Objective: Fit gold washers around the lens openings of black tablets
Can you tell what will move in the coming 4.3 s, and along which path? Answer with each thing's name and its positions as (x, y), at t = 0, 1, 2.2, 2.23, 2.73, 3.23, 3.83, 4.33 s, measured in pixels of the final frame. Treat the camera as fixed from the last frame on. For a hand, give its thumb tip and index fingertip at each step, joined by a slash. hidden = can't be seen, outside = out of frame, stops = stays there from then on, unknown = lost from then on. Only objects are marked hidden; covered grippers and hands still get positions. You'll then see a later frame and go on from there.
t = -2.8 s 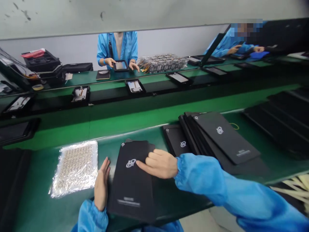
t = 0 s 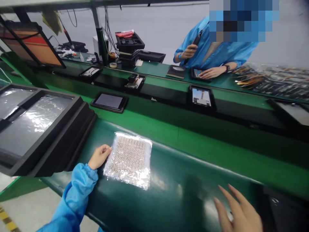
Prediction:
stack of gold washer sheets in plastic: (129, 159) (141, 160) (139, 156) (139, 156) (138, 155) (138, 154) (139, 149) (102, 157)
clear sheet of gold washers: hidden hidden hidden hidden hidden hidden (135, 164) outside
left hand: (114, 148)/(110, 153) (137, 151)/(131, 157) (129, 149)/(126, 155) (129, 149)/(125, 155) (128, 148)/(125, 153) (127, 147)/(123, 152) (126, 158)/(128, 149) (157, 181)/(167, 168)
right hand: (204, 197)/(203, 184) (136, 191)/(139, 187) (132, 183)/(131, 186) (131, 182)/(130, 185) (130, 180)/(129, 183) (126, 179)/(123, 184) (138, 154)/(138, 158) outside

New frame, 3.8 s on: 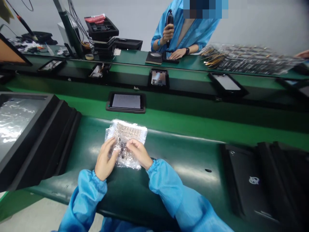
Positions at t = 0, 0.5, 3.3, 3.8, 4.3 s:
stack of gold washer sheets in plastic: (127, 139) (92, 154) stops
clear sheet of gold washers: (127, 153) (223, 197) hidden (166, 169) (166, 169)
black tablet: (127, 101) (127, 101) hidden hidden outside
black foam pad: (127, 103) (127, 103) hidden hidden outside
left hand: (116, 150)/(116, 140) (147, 162)/(154, 150) unknown
right hand: (126, 142)/(127, 147) (226, 176)/(222, 185) unknown

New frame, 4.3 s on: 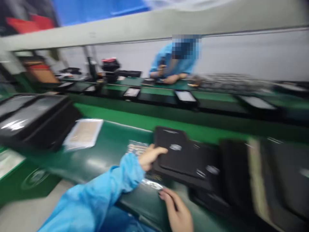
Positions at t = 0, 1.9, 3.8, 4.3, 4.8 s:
clear sheet of gold washers: (142, 161) hidden (137, 135) (137, 135) (135, 141)
black tablet: (179, 151) outside hidden hidden hidden
black foam pad: (182, 161) outside hidden hidden hidden

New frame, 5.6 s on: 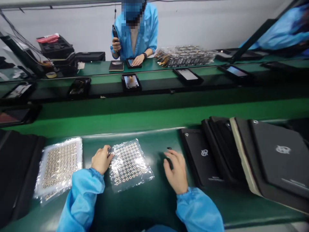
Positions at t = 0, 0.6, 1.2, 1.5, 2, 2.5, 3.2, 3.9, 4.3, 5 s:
clear sheet of gold washers: (128, 165) (136, 171) stops
left hand: (111, 154)/(111, 149) (114, 159)/(117, 165) (120, 165)/(118, 168) (121, 165)/(120, 169) (122, 166)/(121, 171) (121, 167)/(120, 174) (123, 167)/(122, 173) (123, 168)/(121, 173) (122, 167)/(121, 173) (121, 166)/(120, 173)
right hand: (166, 160)/(163, 154) (124, 163)/(124, 166) (122, 165)/(122, 168) (121, 168)/(123, 169) (125, 167)/(125, 172) (122, 163)/(123, 166) (123, 159)/(125, 165) (126, 165)/(126, 168) stops

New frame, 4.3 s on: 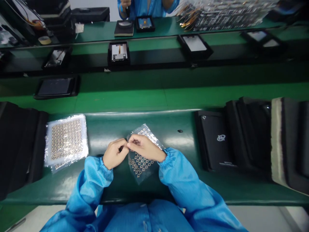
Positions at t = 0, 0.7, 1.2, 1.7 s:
clear sheet of gold washers: (144, 153) (145, 151) (139, 145) (143, 141)
left hand: (127, 146)/(126, 152) (125, 145)/(125, 152) (116, 137)/(117, 142) (126, 143)/(130, 134)
right hand: (128, 145)/(130, 147) (130, 144)/(131, 148) (147, 141)/(148, 145) (156, 144)/(157, 148)

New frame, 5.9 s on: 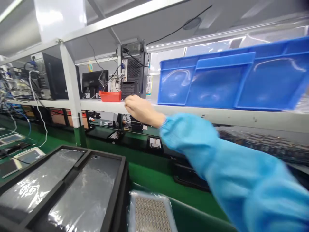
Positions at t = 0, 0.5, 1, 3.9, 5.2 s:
small red plastic bin: (111, 96) (116, 97) (203, 222) (173, 226) (173, 226)
black tablet: (191, 175) (191, 175) (191, 175) (270, 195) outside
black foam pad: (192, 178) (192, 178) (192, 178) (272, 199) outside
right hand: (127, 107)/(127, 109) (144, 98)/(135, 98) outside (293, 195)/(294, 198) outside

